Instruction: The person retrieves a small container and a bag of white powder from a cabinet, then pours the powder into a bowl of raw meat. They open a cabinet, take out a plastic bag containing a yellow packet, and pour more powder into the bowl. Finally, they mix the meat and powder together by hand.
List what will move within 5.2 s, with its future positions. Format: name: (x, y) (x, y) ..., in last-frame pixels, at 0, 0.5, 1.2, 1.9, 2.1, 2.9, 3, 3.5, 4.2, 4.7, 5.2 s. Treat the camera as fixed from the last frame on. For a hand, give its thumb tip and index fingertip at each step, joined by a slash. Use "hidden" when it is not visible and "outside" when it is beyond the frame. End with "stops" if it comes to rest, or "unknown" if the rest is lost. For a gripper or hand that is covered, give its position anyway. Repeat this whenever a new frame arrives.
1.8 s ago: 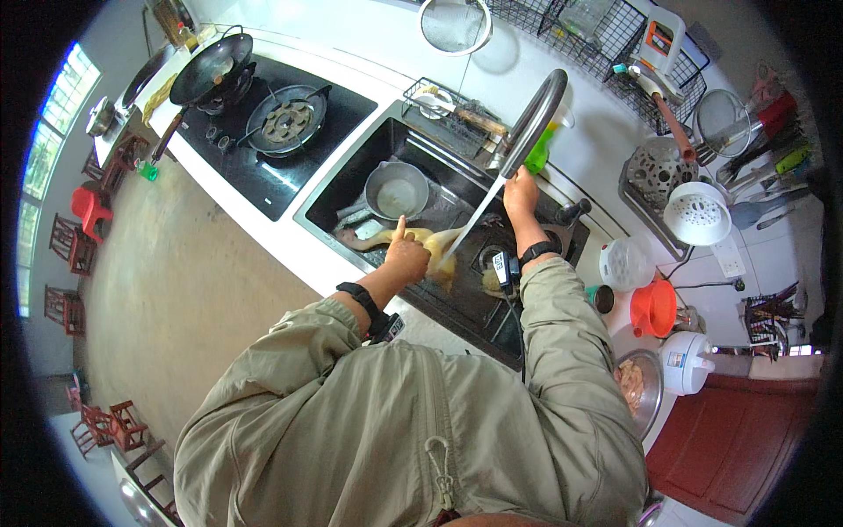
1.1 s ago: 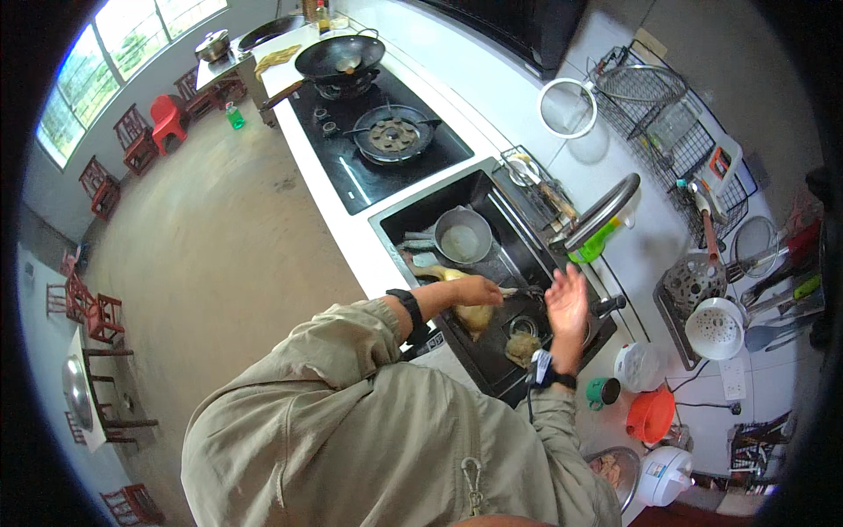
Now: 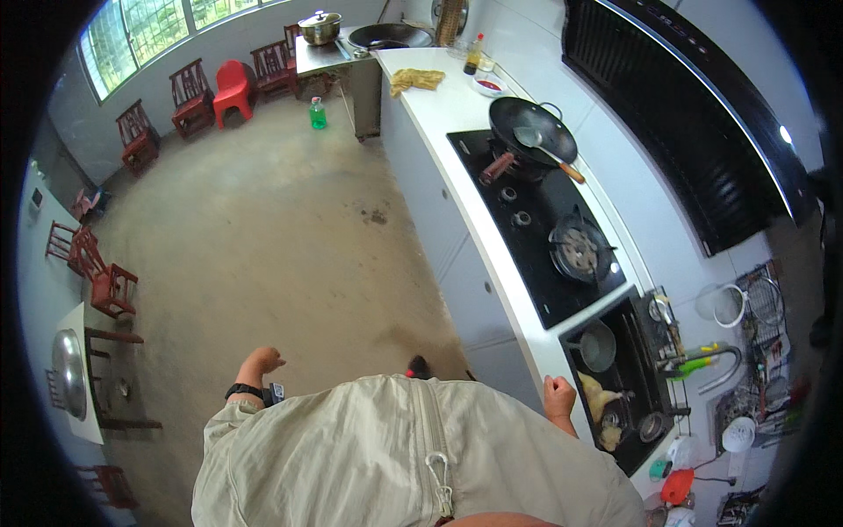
small cream-rimmed seasoning container: (486, 62) (486, 62) (486, 62) (486, 62) (486, 62) (463, 36) (451, 34) (413, 162) (378, 348) (393, 461) (497, 504)
small white spoon: hidden hidden hidden hidden hidden hidden hidden (404, 157) (364, 339) (375, 461) (503, 516)
left hand: (284, 364)/(276, 362) (197, 275)/(199, 279) (331, 111)/(333, 110) (429, 76)/(424, 77) (467, 69)/(466, 68) (456, 43)/(453, 45) (441, 42)/(439, 45) (398, 151)/(403, 155) (375, 325)/(383, 329) (390, 438)/(395, 435) (502, 486)/(498, 480)
right hand: (548, 378)/(552, 389) (441, 232)/(439, 244) (411, 243)/(415, 252) (424, 192)/(420, 201) (410, 193)/(403, 201) (383, 199)/(374, 204) (376, 207)/(368, 214) (386, 172)/(377, 187) (359, 352)/(349, 364) (382, 461)/(386, 467) (487, 523)/(491, 526)

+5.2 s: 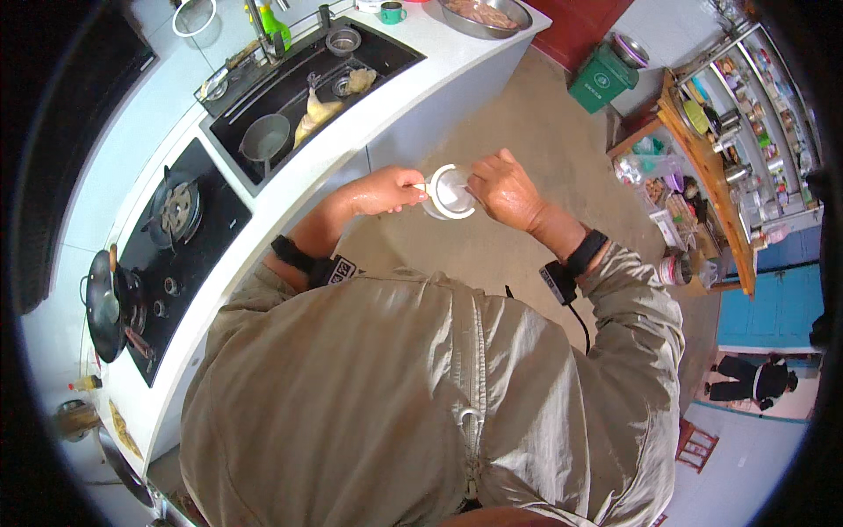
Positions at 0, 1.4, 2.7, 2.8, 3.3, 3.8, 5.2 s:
small cream-rimmed seasoning container: (449, 192) (322, 276) (135, 396) (130, 391) (117, 388) stops
small white spoon: (457, 187) (329, 276) (133, 393) (127, 386) (113, 381) (113, 381) hidden
gray cabinet door: hidden (190, 424) (190, 424) (190, 424) (191, 418) (180, 422) (188, 465)
left hand: (426, 196)/(420, 202) (338, 298)/(345, 298) (144, 399)/(150, 397) (140, 395)/(145, 394) (161, 455)/(162, 439) (153, 464)/(162, 449) (192, 498)/(184, 497)
right hand: (476, 193)/(478, 187) (435, 185)/(425, 178) (248, 352)/(255, 346) (261, 365)/(268, 359) (257, 433)/(265, 431) (296, 462)/(307, 463) (232, 464)/(234, 459)

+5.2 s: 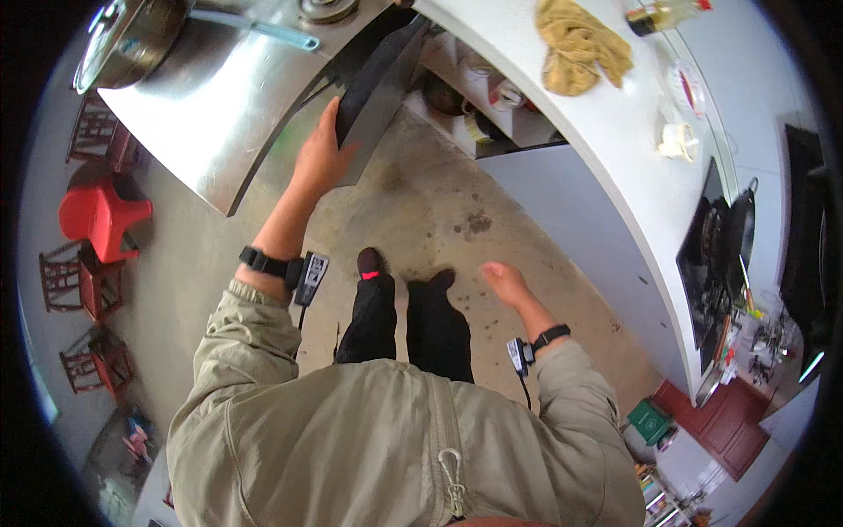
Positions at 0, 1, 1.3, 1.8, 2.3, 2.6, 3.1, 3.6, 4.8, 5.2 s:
gray cabinet door: (375, 99) (313, 139) (314, 138) (325, 127) (465, 120) (478, 131) (478, 131) (478, 131) hidden hidden
green and white bag of powder: hidden (450, 80) (452, 79) (429, 98) (531, 291) (604, 324) (609, 422) (603, 453) (629, 454) (616, 487)
left hand: (352, 145)/(333, 107) (276, 184)/(254, 183) (276, 185)/(256, 186) (263, 202)/(250, 206) (487, 236)/(502, 194) (573, 291)/(570, 260) (637, 410)/(624, 399) (609, 462)/(609, 443) (643, 442)/(644, 438) (636, 487)/(637, 484)
right hand: (483, 272)/(484, 269) (434, 94)/(441, 86) (442, 92)/(450, 86) (436, 96)/(438, 98) (531, 290)/(530, 284) (599, 341)/(601, 330) (626, 432)/(629, 416) (623, 453)/(619, 445) (626, 470)/(621, 468) (603, 491)/(602, 482)

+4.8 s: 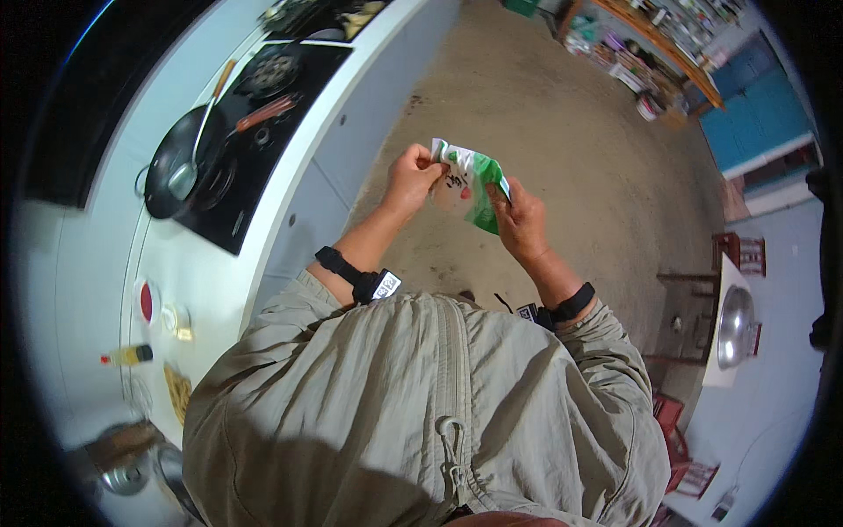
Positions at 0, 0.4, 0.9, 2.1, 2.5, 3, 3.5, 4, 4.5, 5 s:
green and white bag of powder: (468, 184) (558, 136) (575, 69) outside outside outside outside outside outside outside
left hand: (445, 163)/(439, 162) (547, 105)/(540, 105) (567, 44)/(563, 43) outside outside outside outside outside outside outside
right hand: (496, 182)/(500, 181) (573, 147)/(559, 152) (584, 88)/(579, 84) outside outside outside outside outside outside outside

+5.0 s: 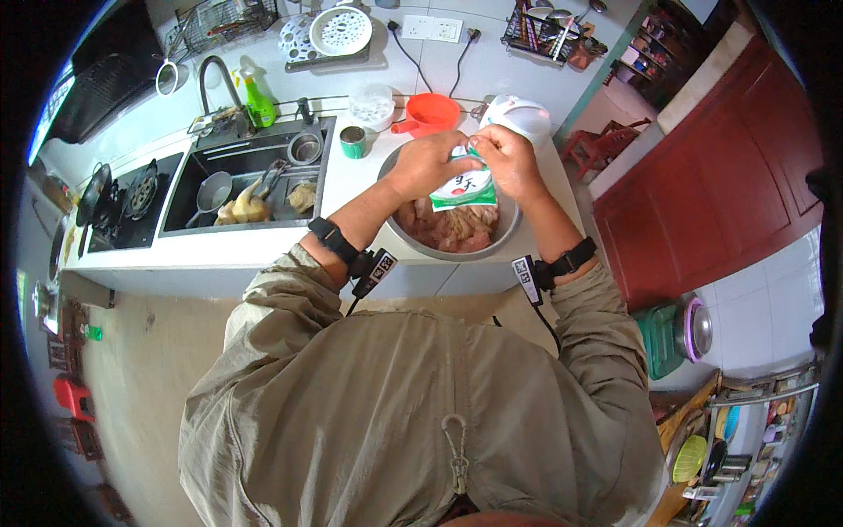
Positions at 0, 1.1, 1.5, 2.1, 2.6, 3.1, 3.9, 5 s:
green and white bag of powder: (464, 180) (447, 181) (445, 187) (450, 182) (491, 167) (594, 304) (605, 399) (560, 186)
small torn bag corner: hidden (528, 201) (466, 184) (552, 234) (553, 463) (563, 490) hidden hidden
left hand: (475, 167)/(464, 149) (452, 161)/(440, 160) (452, 165)/(436, 165) (451, 163)/(437, 161) (500, 142)/(492, 140) (609, 288)/(603, 279) (613, 388)/(609, 387) (547, 135)/(536, 134)
right hand: (476, 141)/(476, 144) (531, 193)/(527, 194) (471, 191)/(471, 192) (555, 233)/(553, 236) (558, 462)/(556, 462) (563, 493)/(563, 492) (588, 457)/(590, 458) (562, 207)/(557, 180)

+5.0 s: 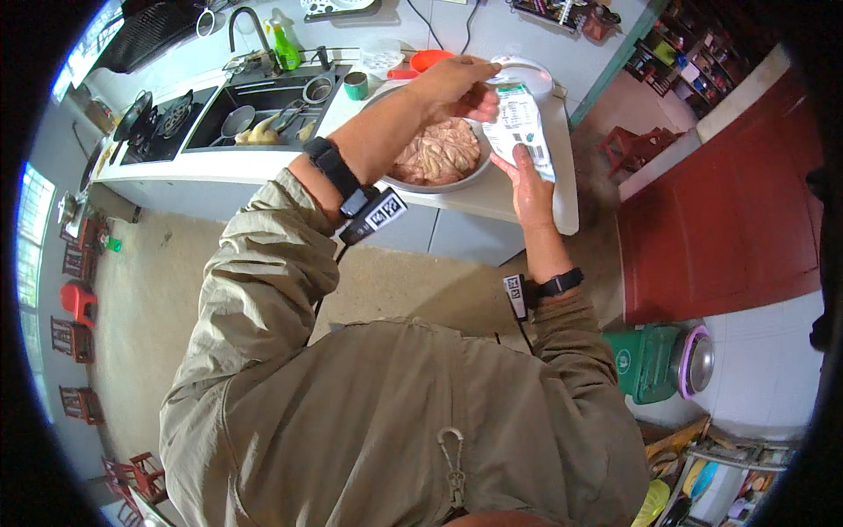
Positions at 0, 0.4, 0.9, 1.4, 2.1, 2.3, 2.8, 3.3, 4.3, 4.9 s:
green and white bag of powder: (518, 129) (493, 112) (492, 107) (459, 106) (515, 109) (510, 118) (517, 107) (485, 102) (500, 88) (513, 144)
left hand: (498, 71)/(496, 75) (453, 82)/(450, 84) (450, 73)/(453, 74) (315, 210)/(317, 210) (315, 277)/(315, 281) (321, 269)/(322, 271) (298, 267)/(296, 268) (296, 230)/(295, 230) (289, 214)/(289, 216) (330, 142)/(334, 142)
right hand: (517, 151)/(521, 127) (512, 122)/(511, 108) (500, 123)/(504, 110) (473, 117)/(477, 108) (525, 119)/(529, 111) (524, 130)/(528, 120) (534, 119)/(537, 111) (501, 115)/(505, 101) (512, 105)/(518, 96) (526, 158)/(532, 148)

